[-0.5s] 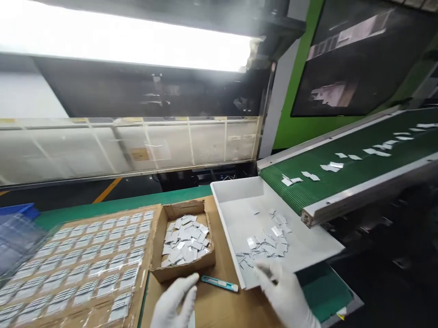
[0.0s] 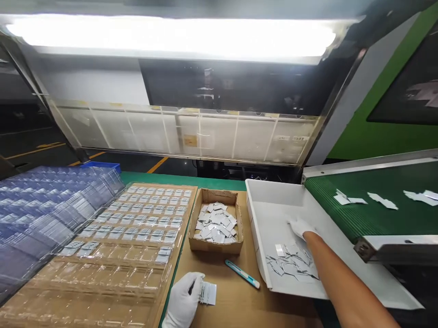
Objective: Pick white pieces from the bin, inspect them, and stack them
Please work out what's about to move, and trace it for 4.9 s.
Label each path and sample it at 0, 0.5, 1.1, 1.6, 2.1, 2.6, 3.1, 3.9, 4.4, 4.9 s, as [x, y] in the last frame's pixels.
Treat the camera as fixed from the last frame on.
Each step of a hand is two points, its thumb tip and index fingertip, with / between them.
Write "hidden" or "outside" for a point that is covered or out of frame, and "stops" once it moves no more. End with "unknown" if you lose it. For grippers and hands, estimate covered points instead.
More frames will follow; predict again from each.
small bunch of white pieces: hidden hidden hidden hidden hidden [287, 245] [239, 304] [235, 315] [236, 314] [237, 320]
left hand: [203, 275]/[205, 280] [204, 279]/[205, 279] [200, 273]/[196, 257] [201, 274]/[197, 259] [201, 274]/[198, 260] [199, 277]/[197, 262] [240, 298]/[240, 307] [231, 298]/[236, 311] [231, 298]/[237, 310] [233, 313]/[235, 313]
right hand: [287, 218]/[291, 215] [279, 237]/[279, 233] [270, 241]/[272, 238] [275, 249]/[277, 248] [273, 261]/[276, 261] [278, 246]/[283, 255] [241, 296]/[241, 296] [235, 327]/[237, 306] [236, 325]/[237, 305] outside/[236, 315]

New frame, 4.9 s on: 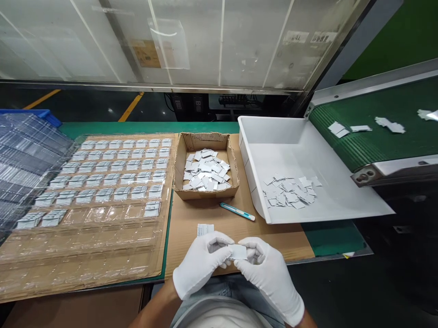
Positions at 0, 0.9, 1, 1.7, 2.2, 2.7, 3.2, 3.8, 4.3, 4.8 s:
left hand: [233, 249]/[235, 247] [222, 233]/[219, 246] [222, 233]/[219, 246] [224, 233]/[219, 246] [231, 240]/[221, 256] [233, 242]/[224, 256] [228, 239]/[224, 255] stops
right hand: [236, 260]/[235, 248] [234, 262]/[236, 251] [234, 261]/[236, 251] [235, 262]/[238, 248] [237, 264]/[234, 246] [236, 266]/[233, 257] stops

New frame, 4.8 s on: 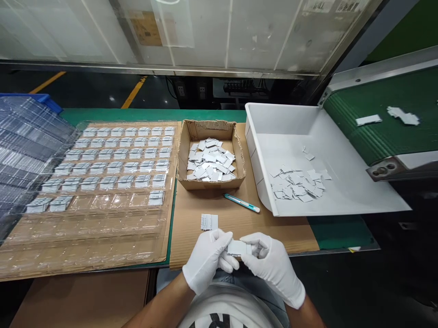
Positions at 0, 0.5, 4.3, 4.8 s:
white rectangular piece: hidden hidden [298, 203] [251, 237]
right hand: [241, 253]/[238, 245] [241, 251]/[238, 244] [305, 205]/[285, 186] [246, 246]/[248, 226]

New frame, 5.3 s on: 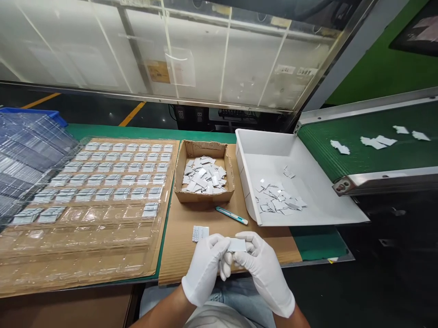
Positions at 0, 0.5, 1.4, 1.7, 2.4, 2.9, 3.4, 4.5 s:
white rectangular piece: [237, 245] [234, 247] [232, 258] [230, 254] [231, 257] [230, 253] [231, 253] hidden
left hand: [230, 236]/[229, 257] [228, 237]/[228, 260] [234, 243]/[232, 265] [233, 251]/[230, 261] [230, 249]/[230, 257] [229, 235]/[225, 251] [232, 235]/[229, 250] unknown
right hand: [231, 252]/[237, 239] [229, 254]/[234, 242] [228, 269]/[229, 252] [225, 264]/[228, 246] [226, 259]/[229, 249] [228, 252]/[231, 236] [224, 260]/[228, 236] unknown

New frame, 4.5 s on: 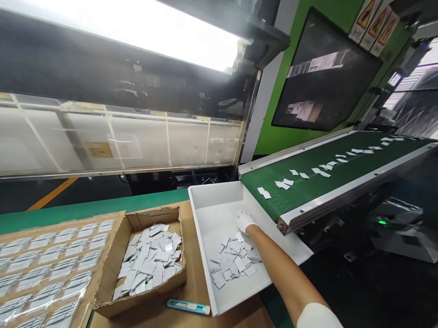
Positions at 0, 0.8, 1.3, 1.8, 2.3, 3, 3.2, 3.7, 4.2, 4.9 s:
handful of white pieces: hidden [257, 197] [256, 189] outside outside outside outside [154, 273] [161, 261] hidden

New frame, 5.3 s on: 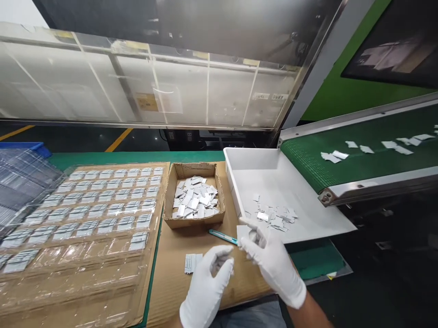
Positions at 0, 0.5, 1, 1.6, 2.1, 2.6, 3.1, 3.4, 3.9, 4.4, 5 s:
white rectangular piece: [243, 234] [228, 252] [197, 207] hidden hidden hidden hidden hidden hidden hidden hidden
white rectangular piece: hidden hidden hidden [253, 205] [223, 254] [220, 262] [224, 267] [224, 266] [223, 267] [225, 271] [225, 274]
left hand: [232, 259]/[233, 253] [221, 244]/[217, 263] [200, 215]/[200, 205] [222, 272]/[223, 259] [226, 254]/[224, 266] [219, 255]/[210, 249] [223, 268]/[219, 256] [224, 271]/[220, 260] [224, 272]/[220, 261] [224, 273]/[222, 264] [226, 277]/[221, 267]
right hand: [239, 236]/[238, 221] [228, 267]/[229, 247] [247, 209]/[249, 207] [251, 205]/[250, 204] [226, 255]/[221, 240] [223, 266]/[224, 252] [226, 276]/[226, 261] [226, 274]/[226, 259] [225, 276]/[225, 261] [226, 280]/[226, 263] [226, 285]/[227, 267]

